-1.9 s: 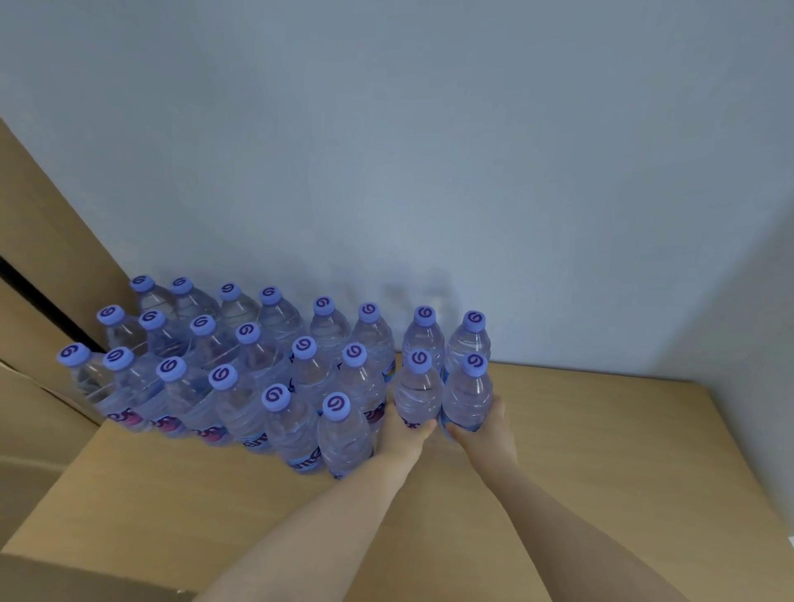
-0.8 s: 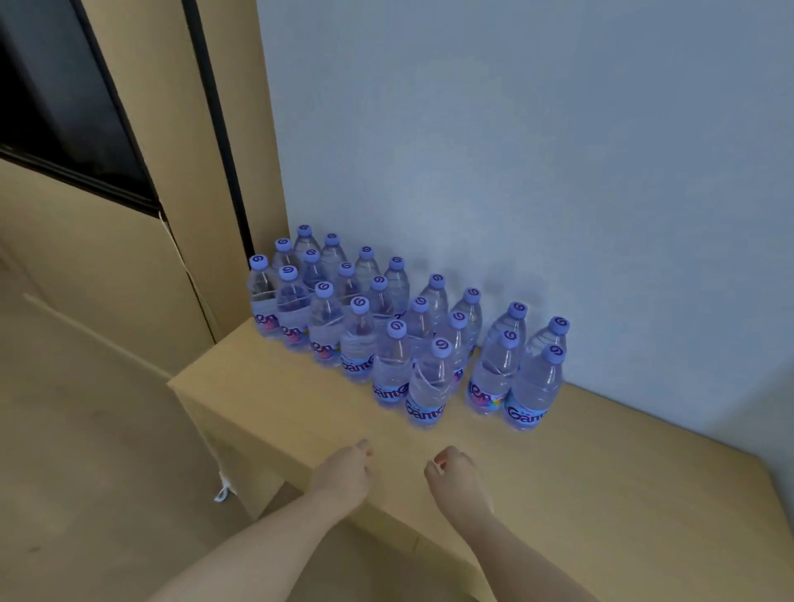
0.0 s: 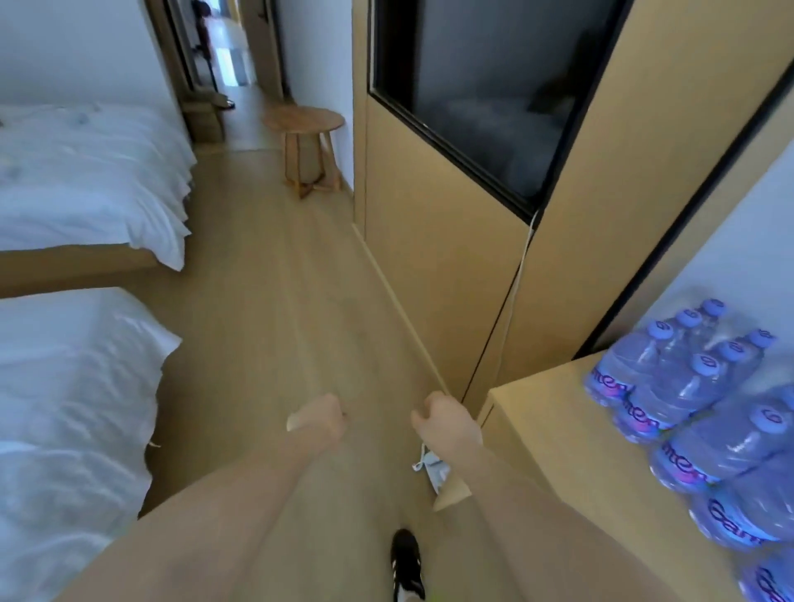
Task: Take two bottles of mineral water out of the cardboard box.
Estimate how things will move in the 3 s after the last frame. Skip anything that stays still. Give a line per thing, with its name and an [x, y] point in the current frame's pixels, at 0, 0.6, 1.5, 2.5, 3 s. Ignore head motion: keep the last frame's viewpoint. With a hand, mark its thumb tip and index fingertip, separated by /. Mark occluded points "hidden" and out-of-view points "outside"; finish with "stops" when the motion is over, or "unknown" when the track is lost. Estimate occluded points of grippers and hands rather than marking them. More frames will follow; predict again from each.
left hand: [342, 412]/[334, 412] [278, 292]/[276, 292] [225, 176]/[227, 182] [203, 100]/[207, 104] [202, 89]/[203, 88]
right hand: [415, 410]/[428, 415] [341, 272]/[350, 270] [267, 167]/[276, 169] [232, 98]/[239, 100] [228, 83]/[234, 86]

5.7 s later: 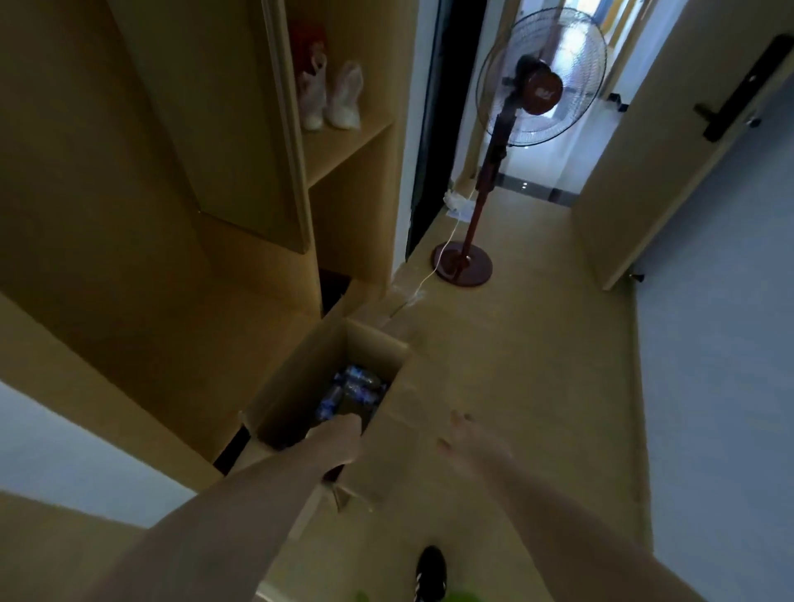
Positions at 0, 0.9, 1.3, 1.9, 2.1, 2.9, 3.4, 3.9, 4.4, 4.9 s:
clear water bottle with blue cap: [360, 392] [360, 392] [360, 392] [353, 389] [354, 391] [355, 414] [334, 452] [337, 456] [340, 437] [343, 453]
clear water bottle with blue cap: [330, 402] [330, 402] [330, 402] [330, 402] [330, 402] [330, 402] [330, 402] [330, 401] [351, 393] [343, 390]
left hand: [359, 435]/[355, 435] [318, 375]/[320, 380] [319, 377]/[325, 384] [352, 413]/[357, 415] [351, 422]/[355, 425] [343, 399]/[347, 407] [336, 424]/[330, 446] [340, 431]/[330, 451] [339, 411]/[341, 421] [343, 416]/[341, 429]
right hand: [437, 437]/[448, 422] [386, 324]/[390, 323] [366, 341]/[368, 342] [362, 394]/[362, 393] [353, 403]/[361, 393] [352, 408]/[356, 407] [326, 402]/[331, 410] [319, 401]/[321, 409] [339, 390]/[342, 400] [342, 399]/[341, 391]

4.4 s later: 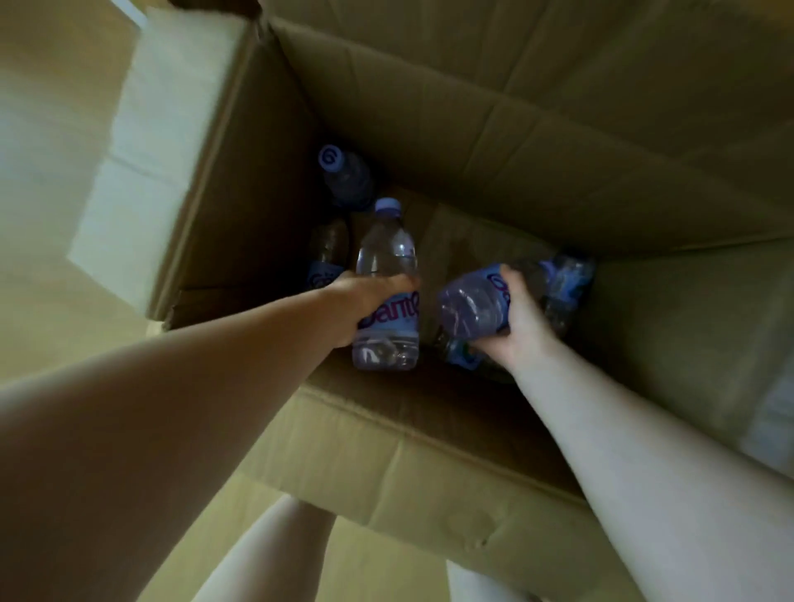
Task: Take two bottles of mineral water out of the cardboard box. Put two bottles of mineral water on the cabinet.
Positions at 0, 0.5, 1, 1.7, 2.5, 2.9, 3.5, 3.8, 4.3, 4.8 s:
clear water bottle with blue cap: [387, 288] outside hidden hidden hidden hidden hidden hidden hidden hidden
clear water bottle with blue cap: [493, 298] [336, 390] hidden hidden hidden hidden hidden hidden hidden hidden
left hand: [421, 283]/[401, 291] outside/[11, 438] unknown
right hand: [497, 266]/[466, 281] [216, 410]/[364, 345] unknown

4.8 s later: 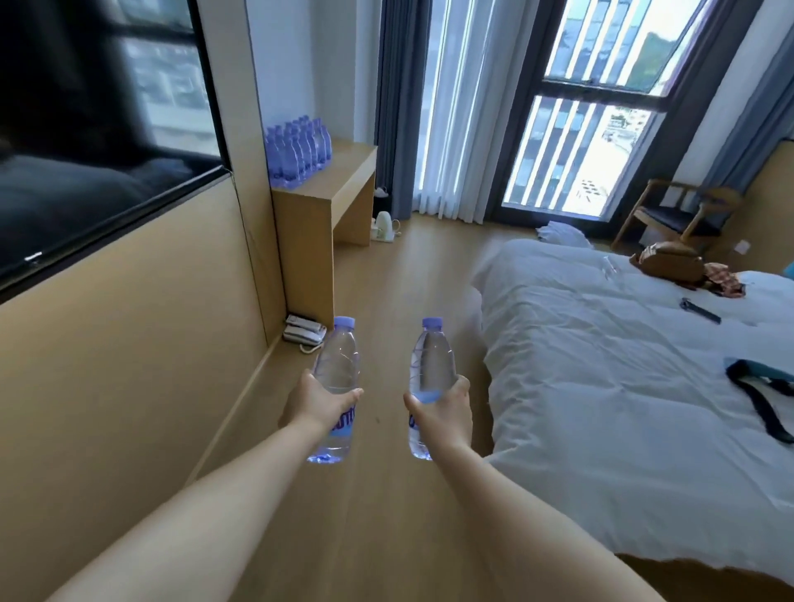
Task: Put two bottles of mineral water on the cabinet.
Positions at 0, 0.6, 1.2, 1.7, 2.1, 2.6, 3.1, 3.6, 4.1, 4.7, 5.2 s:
clear water bottle with blue cap: [335, 390] [356, 230] [382, 175] [374, 154] [367, 146] [352, 139] [336, 131] [336, 136] stops
clear water bottle with blue cap: [432, 387] [410, 236] [416, 180] [399, 156] [386, 142] [364, 139] [342, 134] stops
left hand: [365, 390]/[330, 382] [370, 238]/[351, 235] [392, 182]/[377, 180] [381, 159]/[368, 160] [371, 152]/[361, 152] [356, 145]/[343, 146] [338, 140]/[333, 138] [338, 146]/[328, 142] [336, 148]/[325, 147] [335, 148]/[325, 149] [343, 159]/[340, 160]
right hand: [410, 394]/[444, 381] [398, 241]/[416, 237] [409, 186]/[420, 182] [394, 162]/[401, 159] [384, 148]/[388, 144] [364, 145]/[362, 140] [343, 140]/[339, 138] [343, 143]/[335, 139] [341, 139]/[335, 137] [341, 141]/[335, 140] [345, 155]/[350, 153]

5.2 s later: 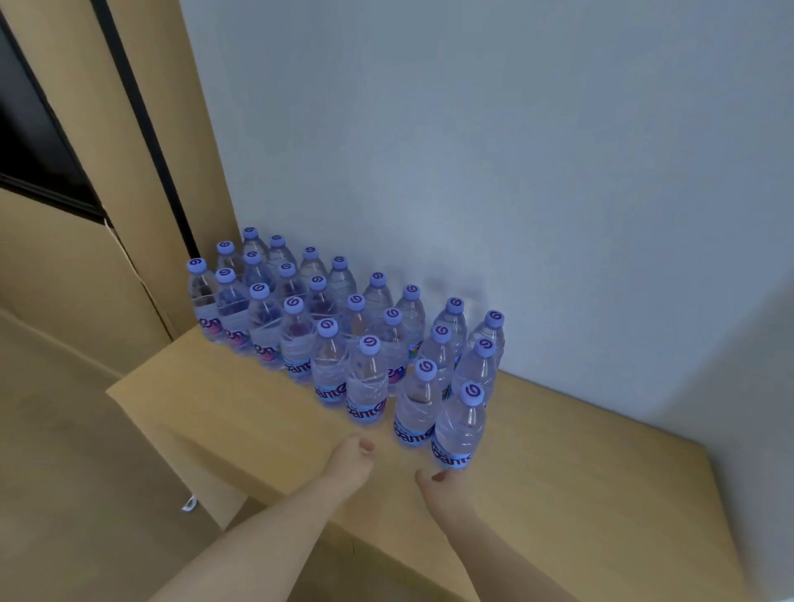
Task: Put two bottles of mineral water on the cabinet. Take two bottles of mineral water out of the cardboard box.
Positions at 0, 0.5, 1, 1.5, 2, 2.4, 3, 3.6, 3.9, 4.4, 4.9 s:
left hand: [367, 455]/[371, 448] [221, 447]/[211, 444] outside outside outside outside outside outside outside outside outside
right hand: [420, 476]/[430, 492] [277, 435]/[301, 429] outside/[18, 405] outside outside outside outside outside outside outside outside

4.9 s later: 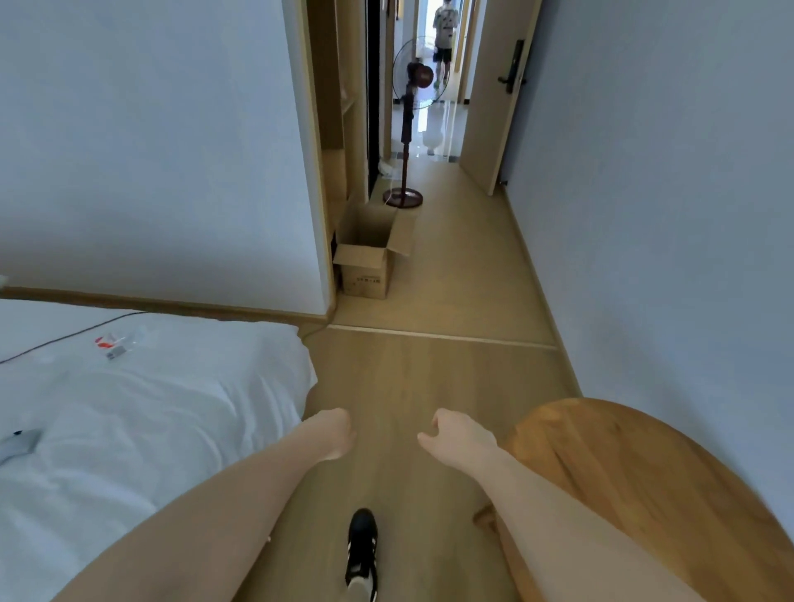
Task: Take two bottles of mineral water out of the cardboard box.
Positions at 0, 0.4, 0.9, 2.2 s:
left hand: [345, 422]/[341, 430] [367, 290]/[369, 298] [408, 222]/[405, 227] [394, 150]/[391, 156]
right hand: [418, 431]/[433, 427] [428, 299]/[441, 303] [443, 221]/[452, 226] [422, 150]/[426, 156]

